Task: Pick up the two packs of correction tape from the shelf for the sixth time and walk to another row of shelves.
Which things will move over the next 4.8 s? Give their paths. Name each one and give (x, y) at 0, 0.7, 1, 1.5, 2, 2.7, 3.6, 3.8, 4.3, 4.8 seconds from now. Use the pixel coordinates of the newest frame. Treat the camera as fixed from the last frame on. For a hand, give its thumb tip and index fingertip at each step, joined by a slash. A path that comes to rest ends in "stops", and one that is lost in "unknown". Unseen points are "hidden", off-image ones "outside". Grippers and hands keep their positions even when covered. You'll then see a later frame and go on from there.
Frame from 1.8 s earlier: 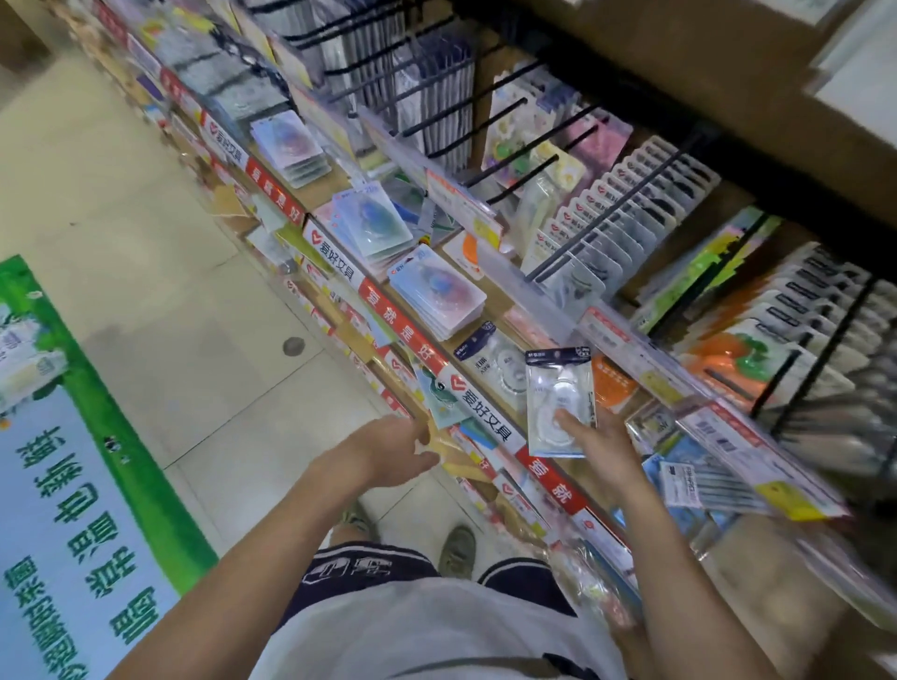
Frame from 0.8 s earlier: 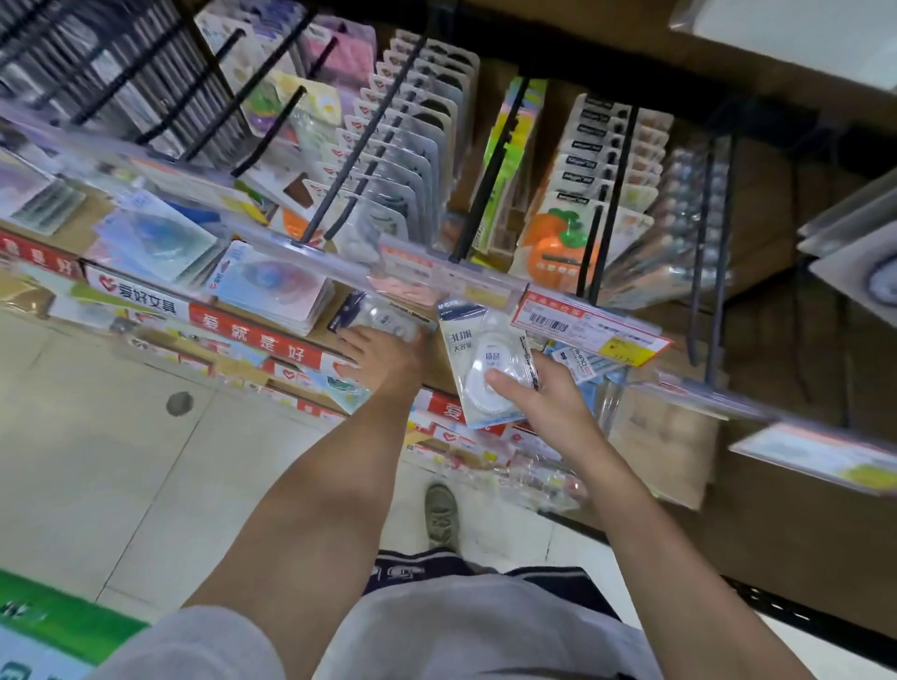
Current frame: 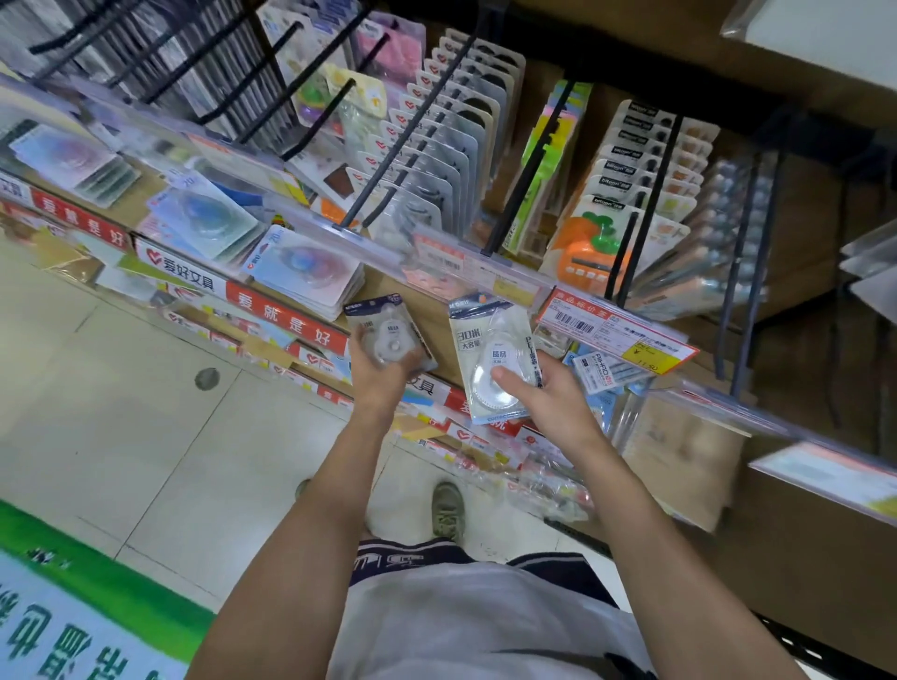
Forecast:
white correction tape pack with navy header: (495, 359) (286, 367) (67, 351) outside outside outside outside outside outside outside
white correction tape pack with navy header: (390, 334) (202, 394) (7, 410) outside outside outside outside outside outside outside
left hand: (430, 357)/(375, 324) (210, 418)/(178, 409) outside outside outside outside outside outside outside outside
right hand: (496, 368)/(497, 353) (287, 378)/(289, 363) (71, 367)/(79, 353) outside outside outside outside outside outside outside

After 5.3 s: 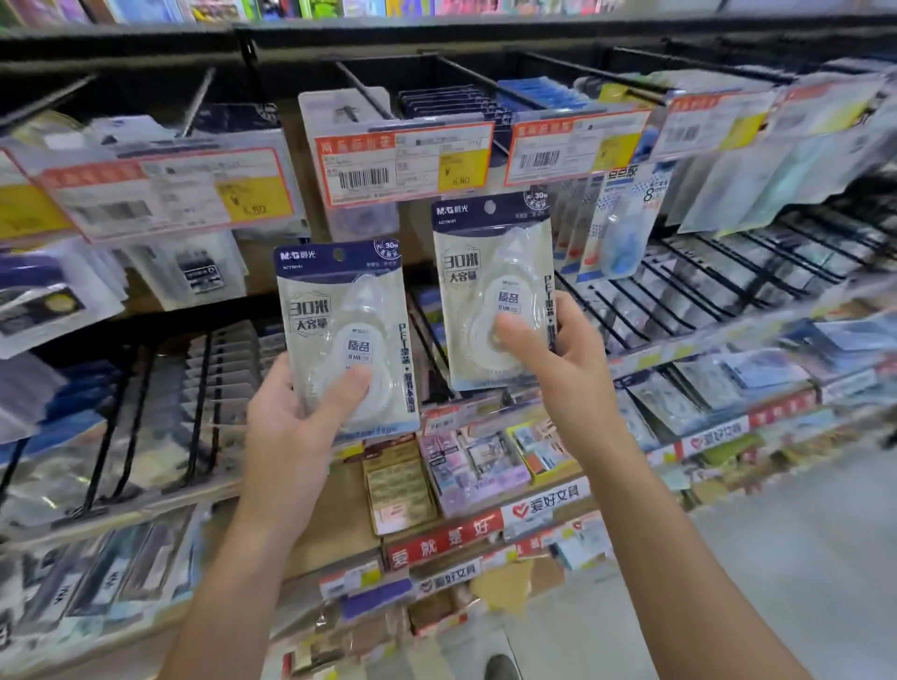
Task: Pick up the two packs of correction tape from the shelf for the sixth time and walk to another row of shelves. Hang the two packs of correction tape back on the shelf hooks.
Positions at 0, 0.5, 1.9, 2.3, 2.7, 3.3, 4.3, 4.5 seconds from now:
white correction tape pack with navy header: (496, 290) (533, 253) (522, 238) (517, 233) (520, 255) (497, 233) (480, 218) (484, 220)
white correction tape pack with navy header: (346, 341) (371, 325) (388, 316) (382, 318) (385, 318) (382, 318) (379, 319) (401, 322)
left hand: (364, 373)/(350, 337) (386, 354)/(372, 319) (407, 338)/(390, 312) (403, 342)/(381, 314) (405, 342)/(382, 314) (399, 341)/(381, 312) (398, 344)/(376, 315) (417, 353)/(397, 319)
right hand: (502, 318)/(500, 308) (539, 275)/(538, 262) (539, 262)/(532, 254) (530, 260)/(529, 245) (536, 276)/(532, 265) (507, 259)/(500, 266) (492, 243)/(494, 261) (499, 294)/(513, 316)

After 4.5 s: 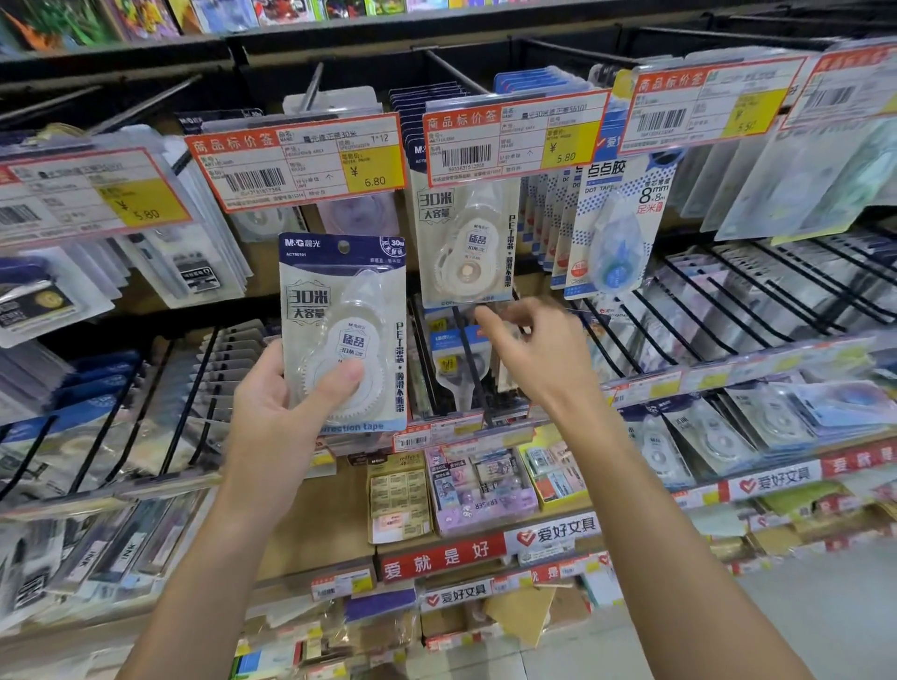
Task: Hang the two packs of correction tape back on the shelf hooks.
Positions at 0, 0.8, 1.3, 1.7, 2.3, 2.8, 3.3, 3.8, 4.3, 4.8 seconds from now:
white correction tape pack with navy header: (343, 334) (476, 288) (488, 254) (479, 257) (474, 296) (484, 236) (486, 251) (486, 246) (481, 247) (496, 246)
left hand: (354, 368)/(345, 329) (477, 328)/(463, 279) (493, 283)/(477, 243) (494, 289)/(478, 255) (485, 315)/(477, 283) (500, 263)/(489, 232) (509, 286)/(497, 253) (508, 289)/(494, 262) (501, 293)/(493, 270) (513, 291)/(508, 271)
right hand: (479, 306)/(502, 330) (531, 347)/(554, 358) (534, 348)/(554, 357) (535, 348)/(556, 365) (536, 345)/(554, 360) stops

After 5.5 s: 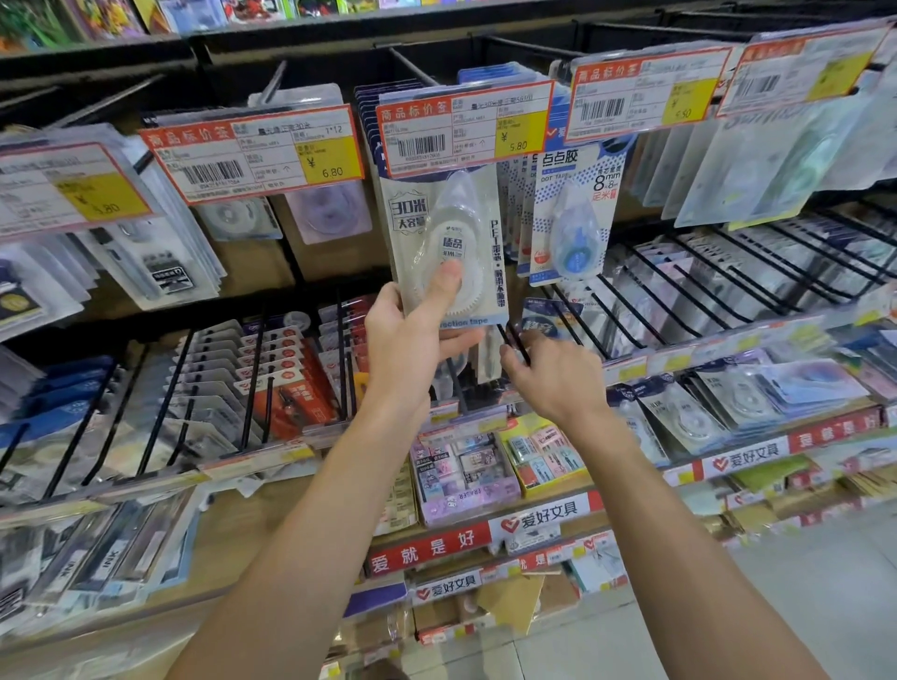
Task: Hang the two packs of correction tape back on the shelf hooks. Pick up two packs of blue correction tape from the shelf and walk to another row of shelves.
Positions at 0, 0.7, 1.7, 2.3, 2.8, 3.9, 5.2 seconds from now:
white correction tape pack with navy header: (444, 231) (434, 222) (443, 254) (443, 254) hidden hidden hidden
left hand: (456, 264)/(444, 269) (456, 255)/(415, 285) (421, 567)/(390, 538) outside outside outside outside
right hand: (506, 337)/(527, 343) (507, 339)/(524, 348) (557, 513)/(574, 476) outside outside outside outside

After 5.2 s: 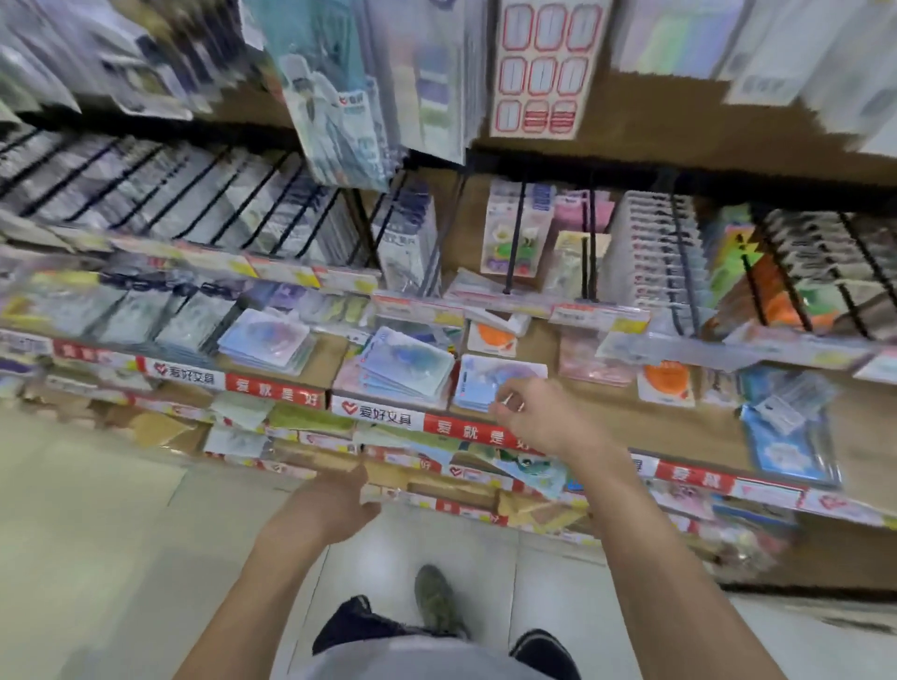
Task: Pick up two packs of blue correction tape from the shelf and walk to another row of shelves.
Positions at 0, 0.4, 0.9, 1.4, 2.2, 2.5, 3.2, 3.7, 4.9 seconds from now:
blue-pink correction tape pack: (498, 381) (498, 381) (492, 386) (500, 381) (521, 392) (546, 407) (619, 422) (620, 420) (402, 470)
blue-pink correction tape pack: hidden hidden hidden hidden (478, 386) (478, 386) (506, 385) (500, 388) (340, 525)
left hand: (380, 499)/(366, 468) (391, 489)/(374, 474) (372, 563)/(342, 555) (445, 538)/(415, 524) (474, 528)/(446, 515) (494, 495)/(468, 488) (519, 375)/(494, 396) (530, 379)/(499, 409) (349, 534)/(343, 514)
right hand: (493, 401)/(500, 400) (483, 381)/(491, 371) (493, 390)/(499, 372) (512, 390)/(526, 361) (529, 402)/(527, 395) (558, 418)/(553, 412) (624, 429)/(622, 422) (627, 423)/(623, 415) (410, 480)/(403, 470)

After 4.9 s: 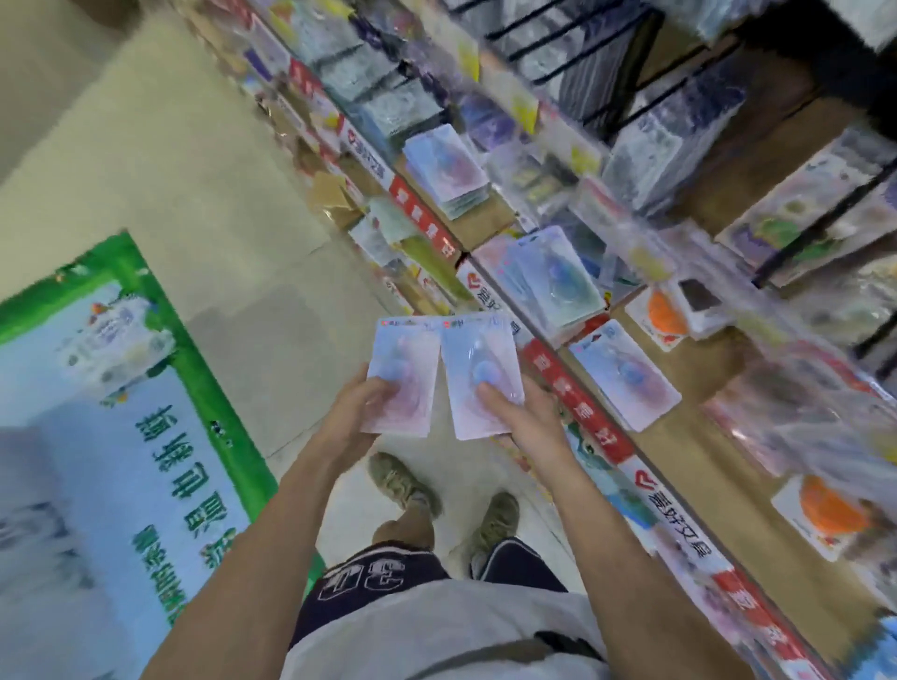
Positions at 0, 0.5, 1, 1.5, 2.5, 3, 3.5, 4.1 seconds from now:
blue-pink correction tape pack: (482, 374) (227, 227) (66, 58) outside outside outside outside outside
blue-pink correction tape pack: (402, 376) (143, 268) outside outside outside outside outside outside
left hand: (404, 389)/(411, 369) (139, 267)/(140, 248) outside outside outside outside outside outside
right hand: (482, 389)/(483, 376) (225, 243)/(227, 228) (57, 67)/(80, 64) outside outside outside outside outside

